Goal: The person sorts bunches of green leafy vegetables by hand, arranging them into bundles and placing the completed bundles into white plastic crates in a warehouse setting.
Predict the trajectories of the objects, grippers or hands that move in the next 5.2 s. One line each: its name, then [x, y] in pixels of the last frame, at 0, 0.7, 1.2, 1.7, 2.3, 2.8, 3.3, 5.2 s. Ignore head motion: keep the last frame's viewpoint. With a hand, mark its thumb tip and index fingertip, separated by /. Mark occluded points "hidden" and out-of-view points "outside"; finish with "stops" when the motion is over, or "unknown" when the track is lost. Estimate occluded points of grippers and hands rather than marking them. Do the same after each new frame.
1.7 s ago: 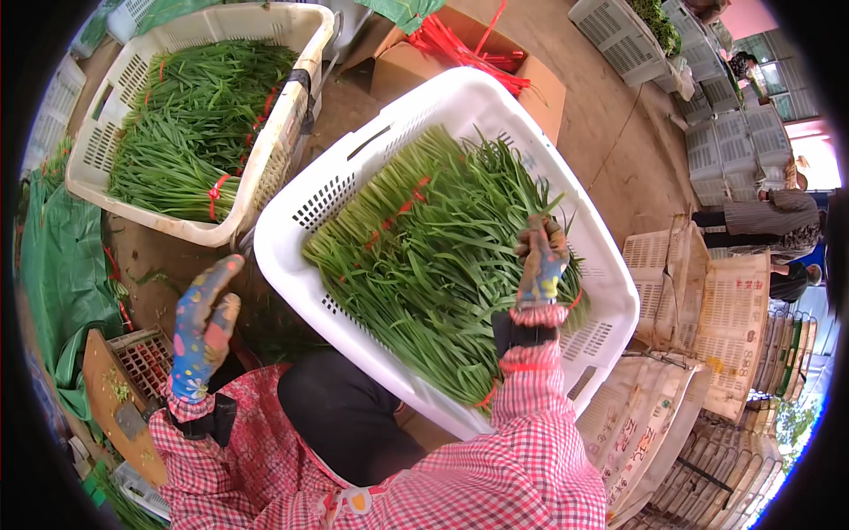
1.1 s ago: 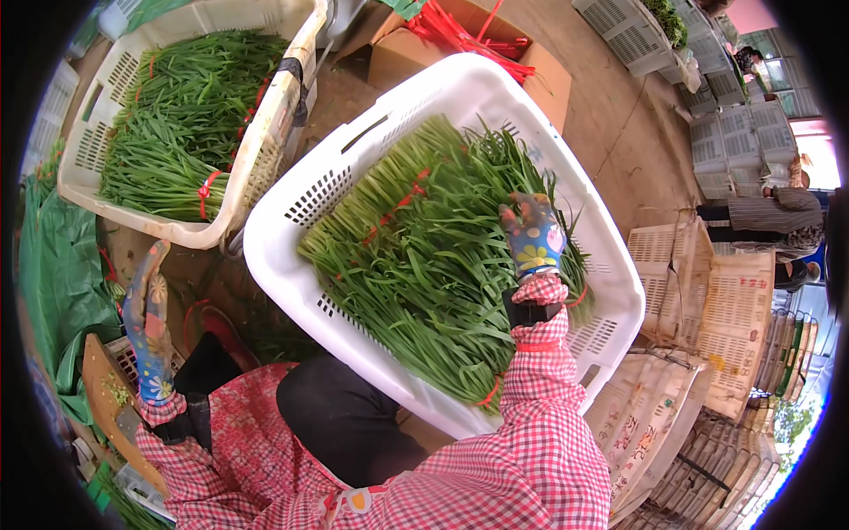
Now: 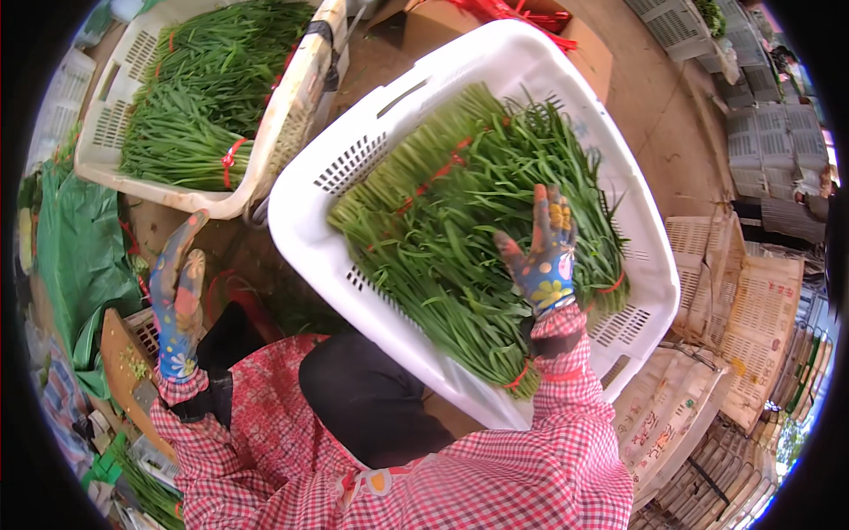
bundle of green chives with red tie: [188, 148] [188, 148] [188, 148] [188, 148] [188, 148] [188, 148] [188, 148] [151, 188]
worn cream plastic crate of chives: [212, 93] [212, 93] [212, 93] [212, 93] [212, 93] [196, 95] [203, 81] [196, 100]
left hand: [195, 257]/[195, 216] [224, 252]/[223, 213] [212, 258]/[211, 220] [213, 262]/[208, 225] [115, 250]/[105, 226] [202, 305]/[187, 269] [147, 370]/[120, 324] [110, 345]/[122, 305]
right hand: [501, 233]/[544, 186] [478, 223]/[509, 181] [583, 193]/[594, 175] [551, 171]/[554, 167] [353, 243]/[305, 165] [278, 194]/[275, 168] [293, 185]/[299, 160] [125, 203]/[136, 210]

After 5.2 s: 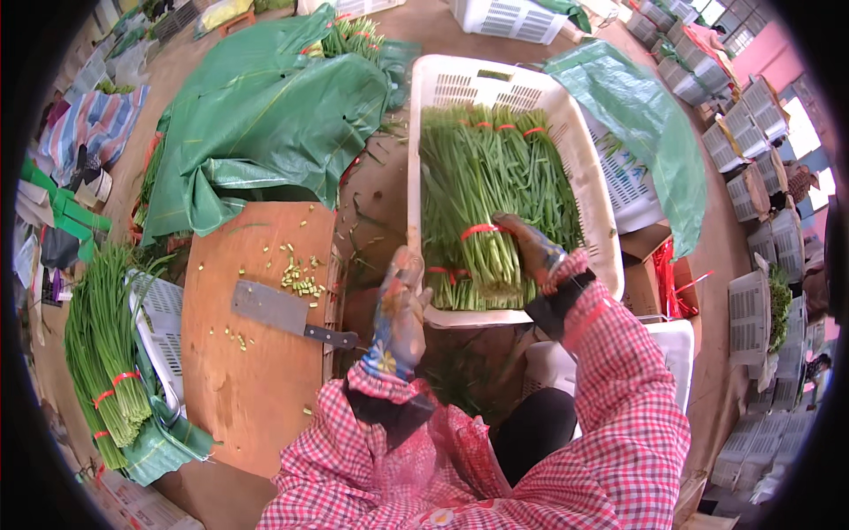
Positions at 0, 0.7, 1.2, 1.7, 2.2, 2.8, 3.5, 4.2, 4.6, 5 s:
bundle of green chives with red tie: [474, 205] [491, 300] [472, 330] [530, 314] [453, 386] [445, 414] [449, 392] [433, 411] [420, 383] [446, 417]
left hand: [398, 271]/[402, 248] [422, 313]/[441, 297] [409, 359]/[426, 324] [432, 299]/[457, 264] [392, 382]/[394, 328] [354, 425]/[353, 367] [324, 384]/[328, 342] [309, 393]/[321, 362] [297, 398]/[304, 350] [384, 446]/[387, 416]
right hand: [500, 213]/[488, 221] [438, 418]/[483, 389] [471, 434]/[499, 399] [507, 409]/[501, 400] [431, 450]/[405, 452] [431, 487]/[421, 466] [412, 469]/[416, 449] [408, 507]/[411, 488] [571, 516]/[588, 501] [584, 430]/[608, 409]

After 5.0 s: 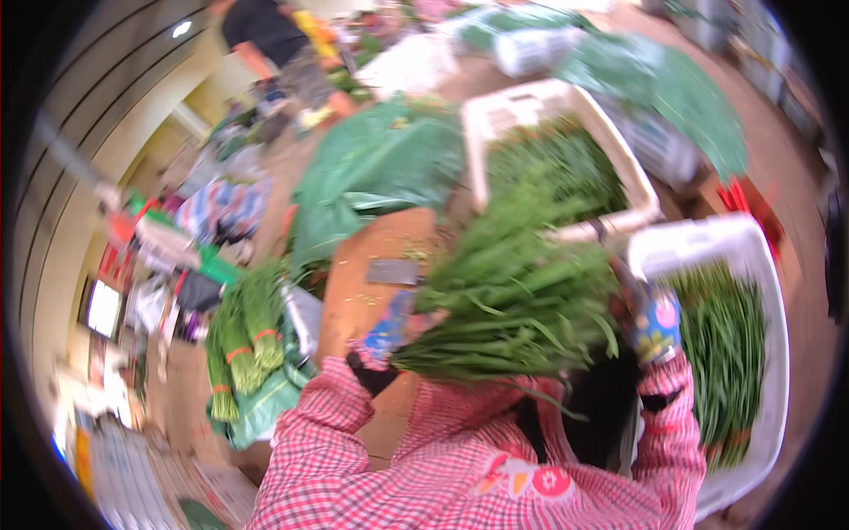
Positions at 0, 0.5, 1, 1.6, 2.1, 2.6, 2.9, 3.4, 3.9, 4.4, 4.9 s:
bundle of green chives with red tie: [497, 298] [497, 299] [480, 294] [497, 318] [485, 315] [483, 305] [473, 306] [478, 308] [478, 302] [472, 310] [468, 308]
left hand: [445, 310]/[449, 292] [442, 305]/[441, 279] [410, 291]/[421, 274] [424, 319]/[429, 303] [373, 312]/[396, 300] [362, 312]/[371, 292] [363, 318]/[373, 294] [410, 324]/[410, 306] [387, 314]/[388, 292] [370, 318]/[377, 296] [366, 311]/[373, 290]
right hand: [620, 295]/[619, 255] [666, 284]/[654, 290] [498, 344]/[488, 296] [541, 407]/[538, 371] [675, 350]/[670, 320] [542, 385]/[544, 351] [581, 387]/[581, 358] [598, 325]/[595, 300] [638, 333]/[625, 325] [586, 323]/[588, 307] [594, 337]/[593, 309]

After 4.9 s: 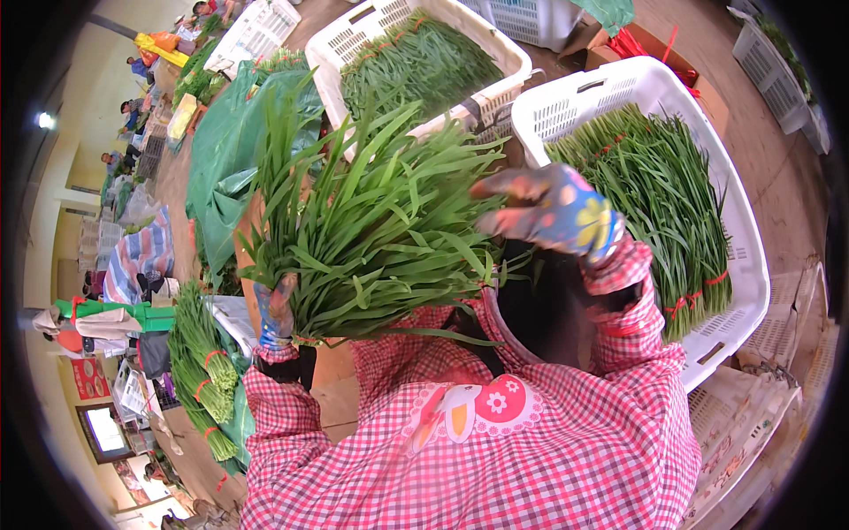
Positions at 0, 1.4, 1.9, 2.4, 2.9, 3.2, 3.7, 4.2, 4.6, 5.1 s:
bundle of green chives with red tie: [369, 236] [364, 314] [360, 297] [401, 227] [405, 236] [406, 239] [414, 242] [402, 242] [440, 238] [351, 171]
left hand: [270, 281]/[269, 257] [336, 377]/[345, 358] [315, 347]/[330, 292] [396, 244]/[372, 191] [344, 259]/[383, 178] [405, 237]/[393, 179] [413, 253]/[385, 192] [435, 240]/[390, 179] [451, 240]/[400, 190] [254, 207]/[263, 175]
right hand: [493, 220]/[484, 188] [430, 318]/[398, 282] [369, 293]/[340, 240] [415, 248]/[404, 177] [427, 225]/[436, 166] [410, 193]/[407, 161] [459, 120]/[454, 97] [404, 219]/[366, 171] [450, 117]/[439, 109] [409, 283]/[414, 231]

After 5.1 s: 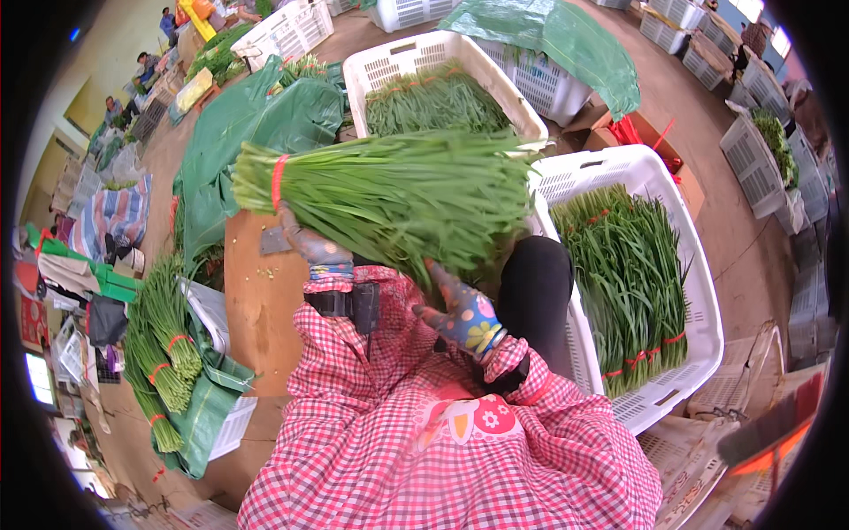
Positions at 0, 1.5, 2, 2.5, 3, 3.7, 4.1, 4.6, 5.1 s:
bundle of green chives with red tie: [385, 192] hidden [439, 209] [459, 211] [463, 210] [471, 208] [414, 183] [354, 159] [618, 152]
right hand: [421, 304]/[432, 259] [498, 374]/[482, 340] [417, 296]/[409, 237] [423, 327]/[401, 282] [523, 370]/[510, 341] [455, 312]/[446, 248] [472, 353]/[464, 308] [395, 237]/[474, 114] [556, 172]/[559, 126]

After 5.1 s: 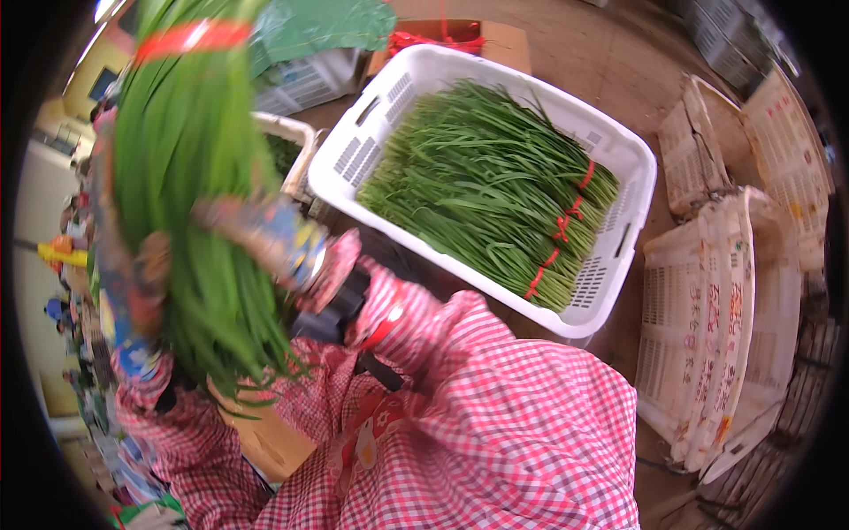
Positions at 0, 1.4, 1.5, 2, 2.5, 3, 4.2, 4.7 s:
bundle of green chives with red tie: [196, 185] [388, 207] [390, 203] [382, 206] [388, 195] [304, 221] hidden hidden
worn cream plastic crate of chives: [283, 156] [283, 156] [283, 156] [283, 156] [283, 156] [283, 156] [156, 256] [184, 286]
left hand: [161, 210]/[104, 130] [440, 281]/[450, 270] [440, 285]/[450, 272] [385, 275]/[397, 249] [334, 266]/[355, 231] [283, 235]/[296, 215] [257, 215]/[264, 200] [219, 366]/[225, 338]
right hand: [219, 226]/[201, 187] [402, 206]/[400, 184] [405, 205]/[404, 182] [406, 225]/[390, 192] [430, 211]/[411, 185] [346, 158]/[347, 150] [283, 234]/[279, 225] [284, 226]/[278, 217]

